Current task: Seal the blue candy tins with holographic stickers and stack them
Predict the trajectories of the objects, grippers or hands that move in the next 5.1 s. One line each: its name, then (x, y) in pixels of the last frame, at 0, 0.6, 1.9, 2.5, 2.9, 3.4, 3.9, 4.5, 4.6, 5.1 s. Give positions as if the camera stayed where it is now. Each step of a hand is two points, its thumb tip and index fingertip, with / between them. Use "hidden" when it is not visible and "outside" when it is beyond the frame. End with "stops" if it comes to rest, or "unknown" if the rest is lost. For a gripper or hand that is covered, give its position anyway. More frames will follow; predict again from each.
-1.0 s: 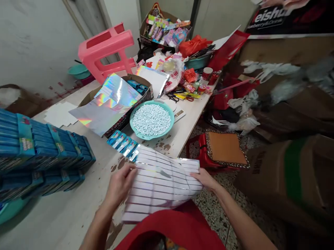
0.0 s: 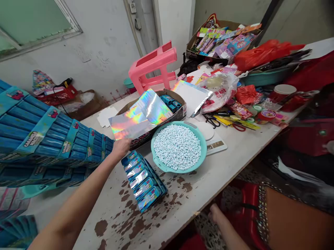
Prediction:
holographic sticker sheet: (130, 124) (128, 127) outside outside outside outside outside outside outside outside
left hand: (129, 144)/(131, 143) (126, 140)/(126, 144) (178, 228)/(175, 196) outside/(184, 229) outside outside outside/(104, 245) (145, 229)/(146, 233) (146, 229)/(147, 233) (144, 225)/(147, 227)

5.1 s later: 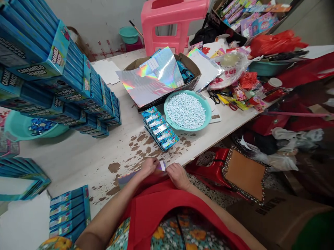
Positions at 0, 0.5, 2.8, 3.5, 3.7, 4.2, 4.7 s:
holographic sticker sheet: (146, 179) (145, 174) (145, 174) (145, 174) (145, 174) (150, 170) (149, 175)
tray of blue candy tins: (159, 128) (159, 128) hidden (104, 165) stops
tray of blue candy tins: hidden hidden (158, 130) (151, 135) (150, 134) (156, 131) (156, 131)
left hand: (157, 162)/(158, 164) (156, 147)/(158, 148) unknown
right hand: (167, 171)/(166, 172) (160, 145)/(161, 147) (123, 156)/(120, 151) (165, 131)/(164, 131) (153, 120)/(158, 117) (162, 142)/(159, 136) (162, 170)/(156, 164)

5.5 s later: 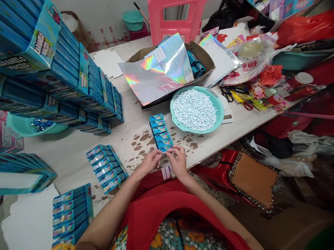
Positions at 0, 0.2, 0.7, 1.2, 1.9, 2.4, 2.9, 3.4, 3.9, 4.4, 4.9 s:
holographic sticker sheet: (154, 179) (154, 179) (154, 179) (152, 182) (151, 179) (151, 179) (151, 179) (149, 181) (147, 181) (147, 184) (149, 180)
left hand: (163, 156)/(163, 156) (160, 151)/(159, 150) (158, 157)/(157, 154) (153, 170)/(153, 174) (160, 155)/(160, 159) (158, 145)/(156, 144) (160, 159)/(163, 149) (150, 175)/(151, 176) (149, 171)/(150, 174) (153, 164)/(154, 159) (156, 140)/(155, 144)
right hand: (168, 152)/(168, 153) (168, 149)/(168, 149) (173, 147)/(176, 147) (161, 176)/(156, 171) (165, 152)/(166, 153) (167, 141)/(169, 141) (170, 140)/(170, 140) (162, 168)/(158, 164) (158, 180)/(156, 177) (160, 174)/(161, 176) (162, 136)/(163, 138)

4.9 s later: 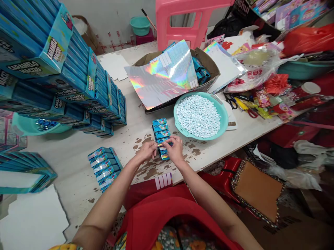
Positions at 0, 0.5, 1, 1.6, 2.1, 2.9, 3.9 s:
left hand: (159, 145)/(157, 149) (157, 145)/(157, 144) (152, 178)/(151, 176) (145, 175)/(146, 180) (156, 155)/(157, 158) (160, 146)/(158, 135) (143, 173)/(144, 175)
right hand: (164, 141)/(166, 143) (167, 140)/(171, 136) (164, 155)/(162, 151) (153, 184)/(151, 183) (161, 152)/(161, 153) (167, 131)/(168, 129) (150, 185)/(148, 182)

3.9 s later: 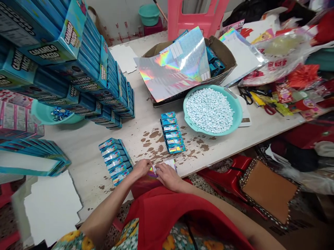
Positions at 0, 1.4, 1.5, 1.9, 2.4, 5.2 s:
tray of blue candy tins: (172, 133) (172, 133) (172, 133) (172, 133) (172, 133) (105, 165)
left hand: (151, 165)/(152, 167) (161, 127)/(160, 120) (163, 133)/(163, 125) (148, 171)/(147, 175) (147, 166)/(148, 170) (89, 158)/(99, 156)
right hand: (158, 176)/(156, 173) (173, 117)/(175, 114) (175, 117)/(176, 115) (155, 170)/(150, 163) (155, 179)/(152, 176) (111, 157)/(112, 152)

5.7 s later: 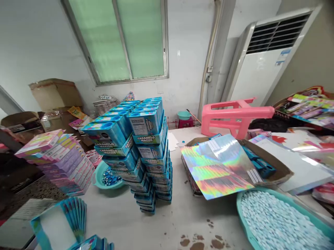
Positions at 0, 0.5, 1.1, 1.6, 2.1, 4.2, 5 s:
stacked trays of blue candy tins: (149, 128) (149, 128) (149, 131) (154, 130) (159, 132) outside outside

